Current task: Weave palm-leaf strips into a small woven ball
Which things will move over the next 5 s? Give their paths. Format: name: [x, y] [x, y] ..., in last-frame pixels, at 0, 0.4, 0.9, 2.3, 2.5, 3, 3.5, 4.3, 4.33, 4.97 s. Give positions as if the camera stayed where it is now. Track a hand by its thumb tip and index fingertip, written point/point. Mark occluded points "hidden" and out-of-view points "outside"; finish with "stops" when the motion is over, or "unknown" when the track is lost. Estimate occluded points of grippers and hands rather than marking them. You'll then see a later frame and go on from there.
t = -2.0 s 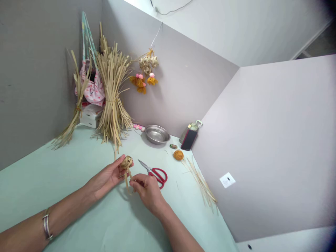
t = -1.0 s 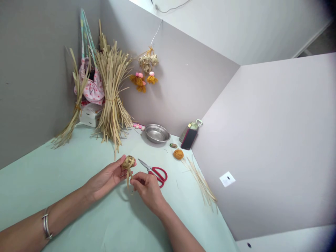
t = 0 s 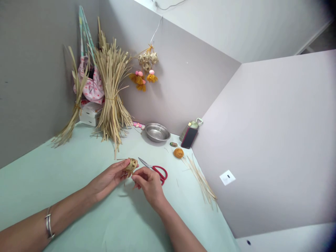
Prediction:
small woven palm-leaf ball with loose strip ends: [132, 165] [132, 165] [126, 157] [134, 168] [134, 169] [135, 177] [137, 178] [140, 173] [140, 172] [141, 174]
left hand: [131, 161]/[135, 168] [130, 160]/[138, 163] [122, 154]/[127, 152] [132, 163]/[137, 167] [133, 165]/[137, 170] [137, 171]/[139, 175] [139, 173]/[143, 177] [136, 166]/[134, 182] [136, 167]/[132, 180] [139, 183]/[146, 167]
right hand: [133, 177]/[133, 178] [133, 178]/[134, 181] [141, 175]/[135, 174] [133, 177]/[135, 179] [138, 170]/[140, 170] [136, 176]/[137, 176] [141, 171]/[141, 174] [144, 167]/[141, 166] [144, 166]/[142, 166] [144, 165]/[142, 170]

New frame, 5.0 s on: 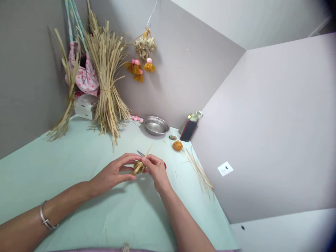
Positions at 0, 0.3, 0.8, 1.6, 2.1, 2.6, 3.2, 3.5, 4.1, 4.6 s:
small woven palm-leaf ball with loose strip ends: [139, 167] [139, 167] [139, 172] [138, 175] [139, 174] [138, 177] [137, 180] [137, 181] [137, 169] [136, 166]
left hand: [137, 175]/[144, 160] [137, 180]/[139, 164] [135, 173]/[141, 164] [135, 176]/[142, 170] [135, 172]/[143, 167] [136, 176]/[142, 172] [137, 176]/[140, 175] [138, 180]/[140, 177] [135, 171]/[140, 159] [136, 170]/[138, 161]

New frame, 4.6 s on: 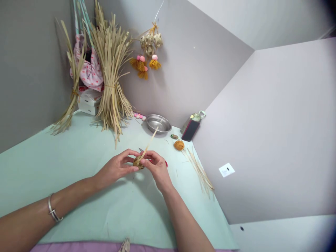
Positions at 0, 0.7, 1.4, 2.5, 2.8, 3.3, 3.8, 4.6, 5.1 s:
small woven palm-leaf ball with loose strip ends: [139, 163] [138, 162] [138, 165] [138, 158] [138, 157] [139, 159] [138, 157] [137, 161] [134, 153]
left hand: [139, 167]/[141, 158] [135, 162]/[136, 161] [135, 163]/[137, 164] [134, 162]/[135, 160] [134, 161]/[134, 159] [135, 162]/[135, 160] [138, 163]/[139, 151] [139, 163]/[141, 156] [136, 159]/[135, 147]
right hand: [141, 160]/[141, 155] [141, 162]/[141, 158] [141, 159]/[141, 160] [146, 154]/[146, 155] [146, 153]/[145, 156] [146, 154]/[145, 154] [141, 160]/[143, 155] [143, 158]/[144, 160] [154, 152]/[150, 157]

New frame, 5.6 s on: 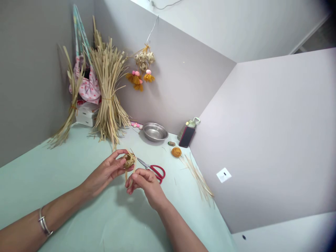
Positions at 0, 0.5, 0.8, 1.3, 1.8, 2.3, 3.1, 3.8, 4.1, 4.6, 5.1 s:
small woven palm-leaf ball with loose strip ends: [129, 161] [129, 162] [130, 161] [130, 163] [131, 164] [130, 165] [130, 166] [131, 168] [132, 175] [135, 179] [137, 183]
left hand: [127, 158]/[129, 154] [127, 158]/[129, 154] [126, 158]/[129, 154] [128, 161]/[130, 156] [131, 165]/[132, 159] [131, 169]/[129, 160] [132, 169]/[130, 162] [134, 171]/[130, 164] [135, 180]/[137, 173] [136, 182]/[138, 174] [137, 180]/[140, 178]
right hand: [132, 175]/[130, 185] [129, 181]/[128, 190] [128, 180]/[128, 187] [130, 178]/[128, 179] [131, 177]/[126, 182] [131, 175]/[129, 184] [132, 171]/[131, 180] [137, 168]/[137, 177] [139, 168]/[140, 169] [146, 163]/[148, 165] [155, 158]/[157, 160]

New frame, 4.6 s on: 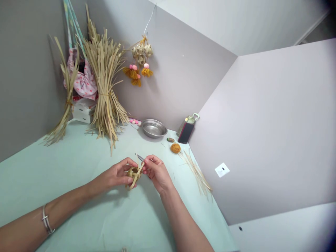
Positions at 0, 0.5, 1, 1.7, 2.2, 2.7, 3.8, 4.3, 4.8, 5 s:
small woven palm-leaf ball with loose strip ends: [134, 175] [135, 179] [132, 165] [135, 162] [136, 162] [134, 161] [129, 161] [132, 164] [136, 164] [135, 164]
left hand: [135, 178]/[136, 170] [135, 176]/[138, 173] [129, 158]/[136, 160] [131, 167]/[129, 165] [130, 164]/[128, 164] [129, 161]/[129, 159] [126, 156]/[135, 160] [130, 160]/[138, 166] [133, 168]/[134, 158] [132, 167]/[136, 158]
right hand: [145, 159]/[147, 161] [154, 154]/[156, 156] [150, 154]/[145, 155] [140, 160]/[146, 149] [131, 169]/[141, 150] [133, 167]/[142, 149] [128, 174]/[144, 148] [130, 168]/[131, 160] [138, 161]/[134, 161] [136, 164]/[135, 159]

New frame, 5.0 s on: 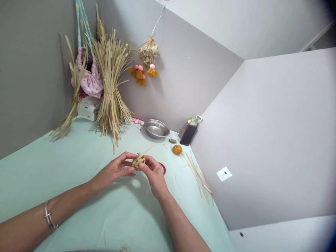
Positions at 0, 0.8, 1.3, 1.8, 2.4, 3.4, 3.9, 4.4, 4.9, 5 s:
small woven palm-leaf ball with loose strip ends: [139, 163] [135, 162] [134, 164] [134, 163] [132, 160] [133, 162] [131, 162] [134, 168] [136, 175] [136, 175]
left hand: [136, 166]/[139, 158] [133, 160]/[138, 156] [135, 166]/[137, 158] [135, 164]/[136, 157] [133, 161]/[134, 154] [134, 164]/[135, 156] [133, 162]/[133, 155] [137, 168]/[138, 162] [140, 172]/[141, 170] [139, 171]/[141, 171]
right hand: [139, 164]/[138, 159] [135, 169]/[136, 155] [137, 169]/[136, 169] [139, 166]/[137, 169] [137, 167]/[138, 173] [137, 173]/[135, 176] [134, 169]/[134, 174] [142, 162]/[141, 160] [140, 168]/[142, 170] [142, 166]/[143, 169]

